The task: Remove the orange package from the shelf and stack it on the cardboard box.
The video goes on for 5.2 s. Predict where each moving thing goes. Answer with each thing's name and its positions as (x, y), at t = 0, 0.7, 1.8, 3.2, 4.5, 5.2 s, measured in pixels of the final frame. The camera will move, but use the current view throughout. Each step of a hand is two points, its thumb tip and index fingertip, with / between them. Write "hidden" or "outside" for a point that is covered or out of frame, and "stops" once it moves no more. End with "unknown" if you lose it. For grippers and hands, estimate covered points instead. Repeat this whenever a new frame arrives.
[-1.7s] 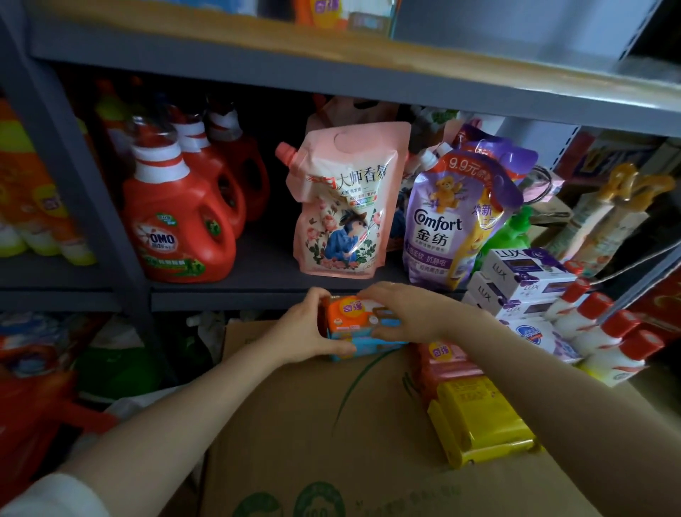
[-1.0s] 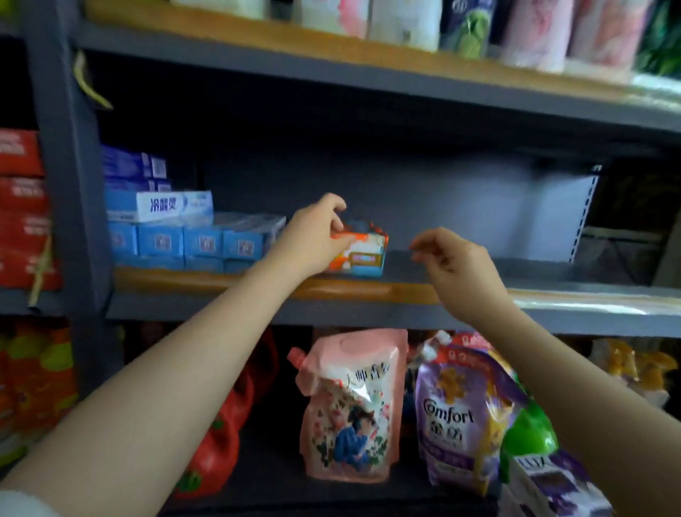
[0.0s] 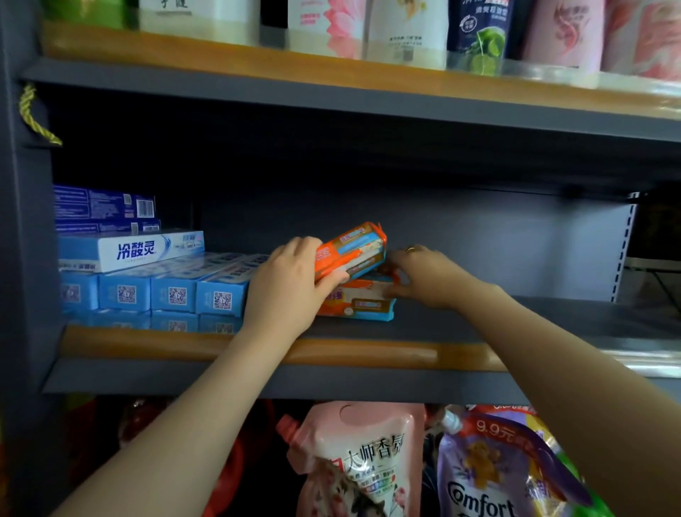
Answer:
orange and blue soap pack: (347, 253) (361, 265) outside outside outside outside
orange and blue soap pack: (356, 300) (436, 321) outside outside outside outside
orange and blue soap pack: hidden hidden (353, 325) (353, 325) (353, 325) (356, 306)
left hand: (346, 265)/(320, 238) (356, 274)/(336, 243) outside/(398, 483) outside outside/(349, 501) (312, 333)/(291, 334)
right hand: (379, 287)/(377, 263) (415, 338)/(413, 300) outside outside outside (346, 307)/(348, 279)

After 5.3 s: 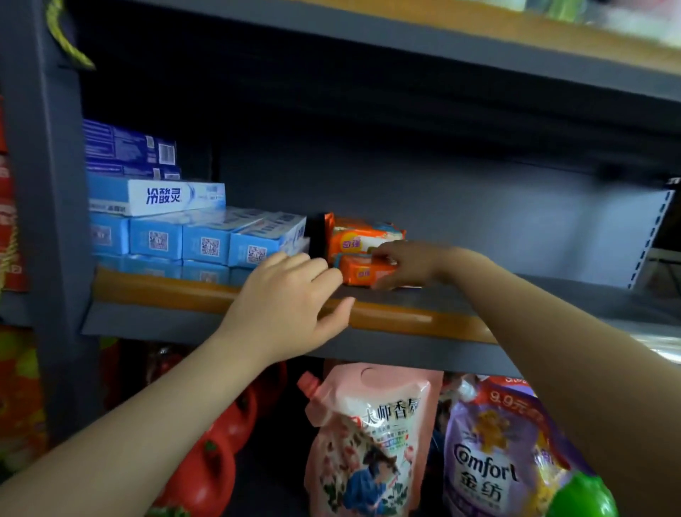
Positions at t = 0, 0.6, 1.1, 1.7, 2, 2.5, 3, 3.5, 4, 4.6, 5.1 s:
orange and blue soap pack: (375, 271) (394, 256) (357, 241) (332, 227) (347, 238) (360, 463) outside outside outside outside outside
orange and blue soap pack: (364, 237) hidden hidden (380, 261) (454, 234) (496, 426) outside outside outside outside outside
left hand: (346, 291)/(323, 294) (350, 280)/(342, 218) (353, 261)/(317, 215) (325, 234)/(285, 200) (342, 240)/(301, 205) (381, 474)/(363, 387) outside outside outside outside outside
right hand: (369, 285)/(370, 253) (390, 259)/(376, 252) (387, 216)/(383, 222) (364, 255)/(373, 233) (452, 247)/(468, 230) (513, 444)/(521, 396) outside/(512, 499) outside outside outside outside

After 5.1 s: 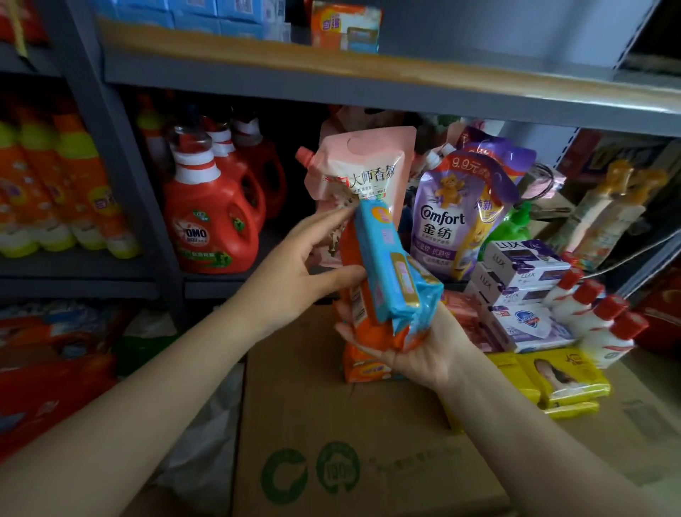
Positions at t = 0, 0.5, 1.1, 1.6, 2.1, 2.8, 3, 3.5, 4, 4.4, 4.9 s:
orange and blue soap pack: (364, 282) (357, 293) (330, 387) (378, 427) (387, 434) (403, 434) stops
orange and blue soap pack: (398, 272) (396, 295) (419, 327) (432, 382) (393, 391) (401, 399) stops
orange and blue soap pack: (346, 28) (346, 28) (346, 28) (346, 28) (346, 28) (346, 28) (346, 28) (346, 28) (346, 28) (344, 32) outside
orange and blue soap pack: hidden hidden hidden hidden hidden hidden hidden hidden hidden (334, 11) outside
left hand: (374, 268)/(357, 201) (334, 240)/(360, 249) (325, 392)/(327, 344) (363, 406)/(352, 379) (353, 451)/(345, 367) (375, 442)/(357, 374) (364, 361)/(352, 321) (331, 19)/(297, 14) (293, 22)/(267, 37) (290, 23)/(267, 37) (292, 13)/(276, 28)
right hand: (396, 268)/(360, 277) (383, 265)/(342, 285) (400, 344)/(409, 310) (412, 395)/(403, 351) (375, 402)/(370, 351) (409, 440)/(394, 379) (397, 325)/(402, 309) (407, 5)/(404, 5) (344, 30)/outside (344, 55)/(342, 3) (364, 8)/outside

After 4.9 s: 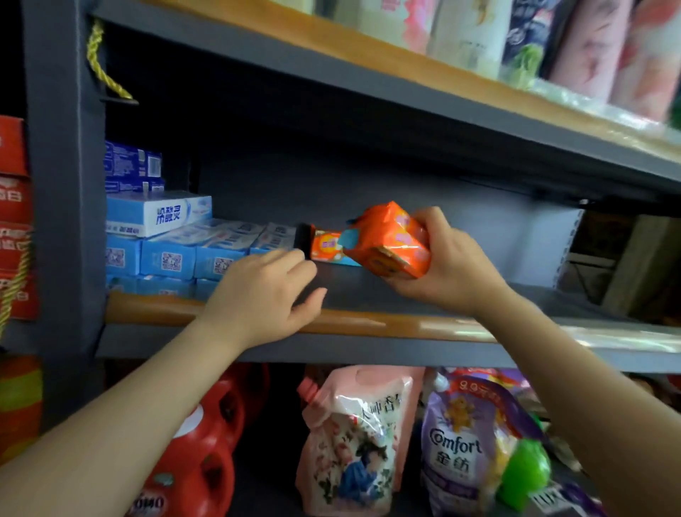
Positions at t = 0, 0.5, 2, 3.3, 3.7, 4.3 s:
orange and blue soap pack: (396, 249) outside outside outside outside outside
orange and blue soap pack: (383, 223) (611, 515) outside outside outside outside
left hand: (320, 286)/(299, 289) (527, 500)/(476, 449) outside outside outside outside
right hand: (384, 278)/(409, 227) outside/(489, 441) outside outside outside outside

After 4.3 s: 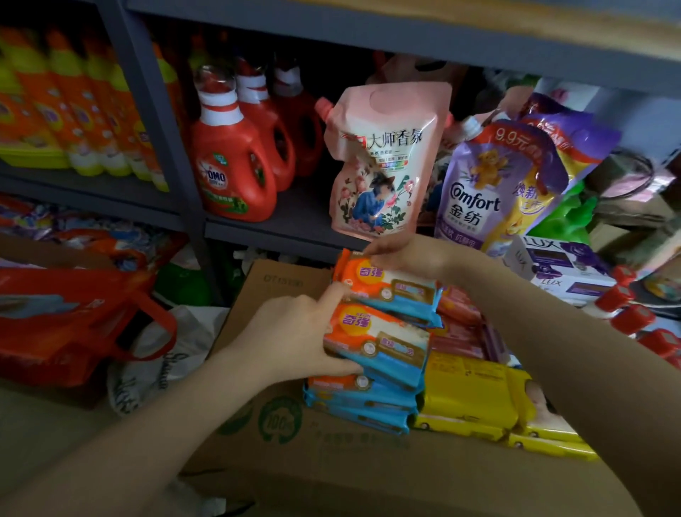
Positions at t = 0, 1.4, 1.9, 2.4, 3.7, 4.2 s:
orange and blue soap pack: outside outside outside outside (457, 160) (431, 184)
left hand: (370, 362)/(361, 278) outside outside outside (408, 179)/(393, 105) (376, 148)/(376, 152)
right hand: (368, 261)/(358, 261) outside outside outside (483, 171)/(470, 175) (493, 174)/(430, 230)

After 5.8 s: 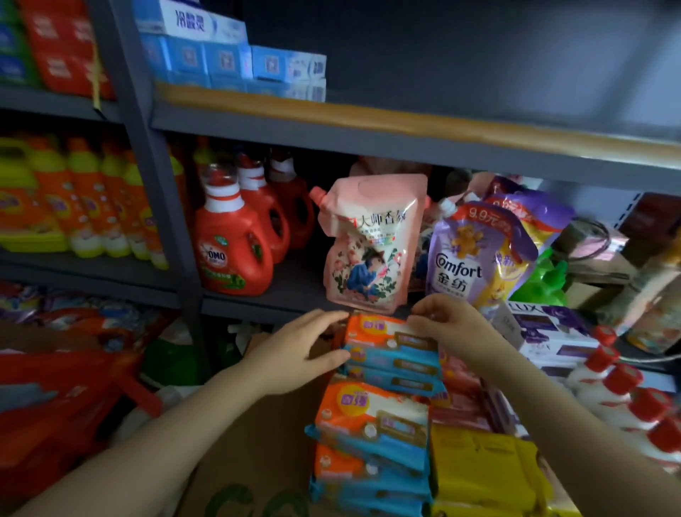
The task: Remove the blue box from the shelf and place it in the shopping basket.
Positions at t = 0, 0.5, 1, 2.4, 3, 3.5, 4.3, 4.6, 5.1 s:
blue and white toothpaste box: (230, 61) (230, 61) (236, 47) (290, 88) (292, 263) (314, 266) (288, 307) (279, 328) (262, 381)
blue and white toothpaste box: (287, 65) (287, 65) (291, 70) (380, 154) (360, 280) (390, 261) (391, 328) (378, 340) (349, 278)
left hand: (352, 347)/(355, 304) (224, 94)/(239, 80) (237, 37)/(229, 25) (244, 91)/(252, 96) (323, 302)/(295, 260) (321, 318)/(298, 249) (296, 295)/(319, 290) (291, 308)/(281, 301) (277, 357)/(266, 376)
right hand: (405, 314)/(409, 317) (320, 83)/(313, 94) (270, 57)/(277, 56) (372, 124)/(356, 143) (335, 301)/(351, 251) (348, 317)/(384, 241) (378, 284)/(361, 305) (375, 290)/(351, 293) (332, 257)/(322, 254)

